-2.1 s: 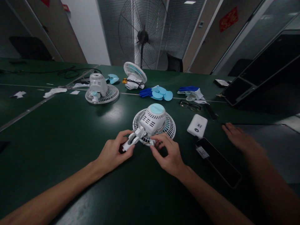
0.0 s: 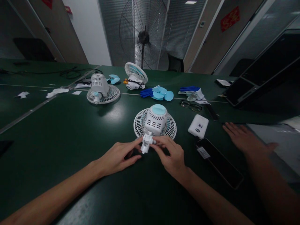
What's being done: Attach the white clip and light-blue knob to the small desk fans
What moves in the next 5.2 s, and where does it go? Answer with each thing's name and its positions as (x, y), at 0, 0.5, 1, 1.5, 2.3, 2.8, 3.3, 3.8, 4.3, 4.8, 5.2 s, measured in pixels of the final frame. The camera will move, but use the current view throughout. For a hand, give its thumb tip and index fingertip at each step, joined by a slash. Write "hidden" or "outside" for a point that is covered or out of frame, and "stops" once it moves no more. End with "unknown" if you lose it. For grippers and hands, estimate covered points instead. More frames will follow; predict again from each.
left hand: (138, 157)/(145, 136) (148, 149)/(153, 138) stops
right hand: (154, 146)/(152, 140) (156, 146)/(153, 139) (160, 144)/(155, 142) (158, 147)/(156, 141) (158, 147)/(155, 143) (156, 147)/(154, 142) (154, 148)/(154, 141) (155, 146)/(154, 147) (156, 149)/(155, 142) stops

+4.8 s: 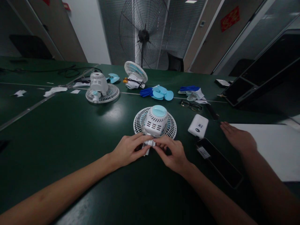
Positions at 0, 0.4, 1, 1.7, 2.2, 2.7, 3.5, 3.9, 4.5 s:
right hand: (156, 148)/(154, 143) (154, 148)/(153, 142) (154, 146)/(155, 147) (156, 146)/(156, 147) (156, 149)/(154, 142) (155, 148)/(154, 142) (155, 145)/(156, 153) (155, 140)/(153, 150) (154, 140)/(155, 151)

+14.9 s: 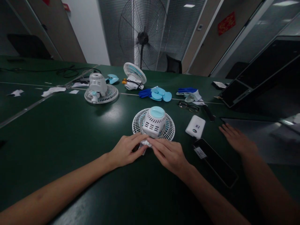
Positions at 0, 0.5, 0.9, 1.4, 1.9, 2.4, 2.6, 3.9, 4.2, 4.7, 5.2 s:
right hand: (156, 147)/(148, 139) (156, 148)/(148, 144) (152, 146)/(152, 148) (153, 146)/(152, 148) (156, 146)/(152, 142) (153, 147)/(152, 147) (154, 149)/(152, 144) (153, 149)/(151, 142) (153, 143)/(153, 149) (153, 142)/(153, 149) (151, 143)/(152, 151)

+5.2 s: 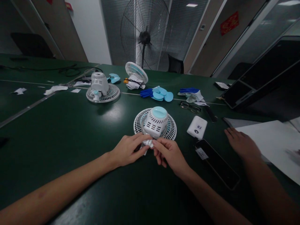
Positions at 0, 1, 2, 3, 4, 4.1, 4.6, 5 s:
small white desk fan with light-blue knob: (156, 125) (156, 125) (156, 125) hidden hidden (51, 98) stops
right hand: (153, 143)/(154, 151) (153, 143)/(152, 152) (153, 143)/(154, 151) (147, 152)/(146, 160) (146, 153)/(145, 160) stops

